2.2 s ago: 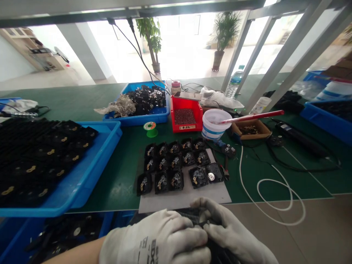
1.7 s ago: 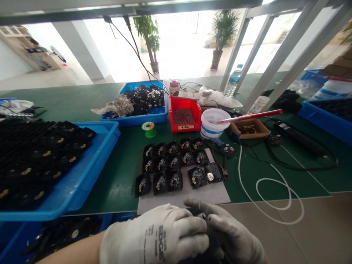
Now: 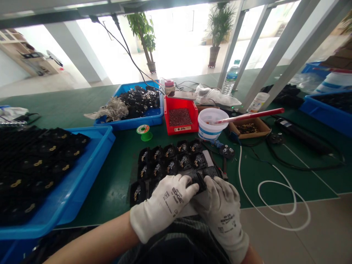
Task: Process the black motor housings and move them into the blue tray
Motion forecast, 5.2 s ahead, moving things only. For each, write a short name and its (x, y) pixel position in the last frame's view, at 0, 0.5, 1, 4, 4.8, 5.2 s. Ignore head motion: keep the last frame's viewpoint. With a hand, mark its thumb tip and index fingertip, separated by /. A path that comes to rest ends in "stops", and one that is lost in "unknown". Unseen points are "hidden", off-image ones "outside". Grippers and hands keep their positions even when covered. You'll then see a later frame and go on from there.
black motor cover with silver disc: hidden hidden hidden (151, 110) (201, 158) (202, 160)
left hand: (188, 193)/(195, 188) (193, 193)/(196, 190) (197, 200)/(196, 190) (156, 111)/(154, 108) (198, 166)/(199, 163) (200, 167)/(200, 165)
right hand: (198, 193)/(207, 176) (197, 191)/(208, 175) (196, 193)/(207, 175) (218, 178)/(216, 175) (221, 178)/(227, 167) (221, 178)/(223, 168)

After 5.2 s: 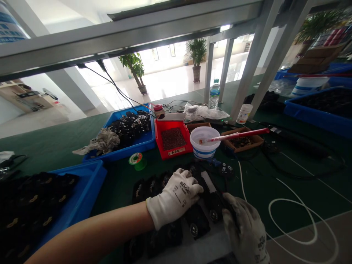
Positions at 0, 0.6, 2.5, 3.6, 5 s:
black motor cover with silver disc: hidden hidden (139, 139) (182, 189) (183, 194)
left hand: (200, 197)/(200, 194) (197, 195)/(198, 195) (142, 140)/(141, 138) (180, 199)/(179, 191) (154, 152)/(154, 151)
right hand: (225, 210)/(224, 196) (207, 181)/(203, 178) unknown

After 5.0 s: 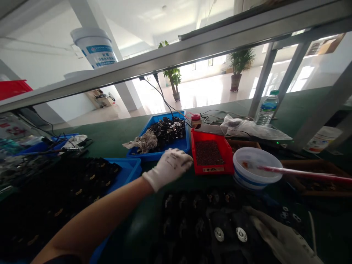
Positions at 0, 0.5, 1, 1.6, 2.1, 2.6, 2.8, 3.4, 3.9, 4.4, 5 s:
black motor cover with silver disc: hidden (176, 142) (180, 140) (234, 195) (236, 198) (238, 198) (237, 197) (238, 198) (244, 204) (228, 198) (228, 198)
left hand: (191, 165)/(190, 163) (177, 144)/(177, 141) (186, 144)/(185, 141) (237, 199)/(234, 191) (234, 206)/(229, 199) (235, 206)/(231, 199) (237, 204)/(233, 197) (235, 206)/(232, 199) (237, 210)/(231, 205) (173, 141)/(172, 137) (175, 144)/(173, 141)

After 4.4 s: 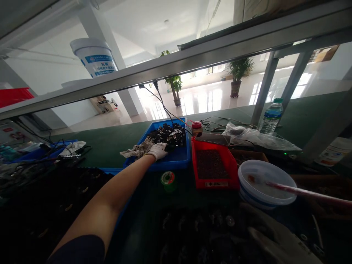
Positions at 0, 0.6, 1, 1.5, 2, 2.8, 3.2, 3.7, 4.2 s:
black motor cover with silver disc: hidden (174, 154) (174, 153) (200, 183) (212, 215) (211, 216) (211, 218) (210, 218) (212, 219)
left hand: (172, 150)/(171, 146) (175, 153)/(173, 150) (177, 154)/(176, 151) (196, 188)/(200, 181) (213, 225)/(217, 217) (216, 227)/(218, 220) (216, 228)/(217, 221) (215, 226)/(217, 220) (214, 228)/(216, 224)

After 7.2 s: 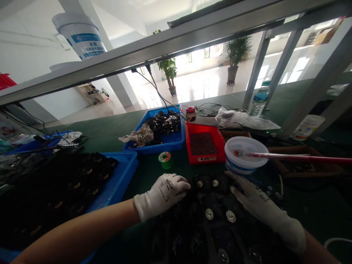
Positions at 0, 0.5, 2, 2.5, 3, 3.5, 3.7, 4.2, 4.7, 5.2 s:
black motor cover with silver disc: hidden hidden (165, 137) (167, 140) (173, 169) (173, 187) stops
left hand: (186, 193)/(189, 189) (185, 194)/(190, 191) (167, 139)/(167, 137) (170, 141)/(169, 138) (170, 175)/(175, 172) (170, 194)/(176, 191) (171, 195)/(176, 192) (172, 196)/(177, 193) (172, 197)/(177, 197) (172, 194)/(177, 192)
right hand: (230, 186)/(223, 173) (232, 186)/(224, 174) (245, 199)/(229, 186) (239, 194)/(225, 180) (232, 186)/(225, 173) stops

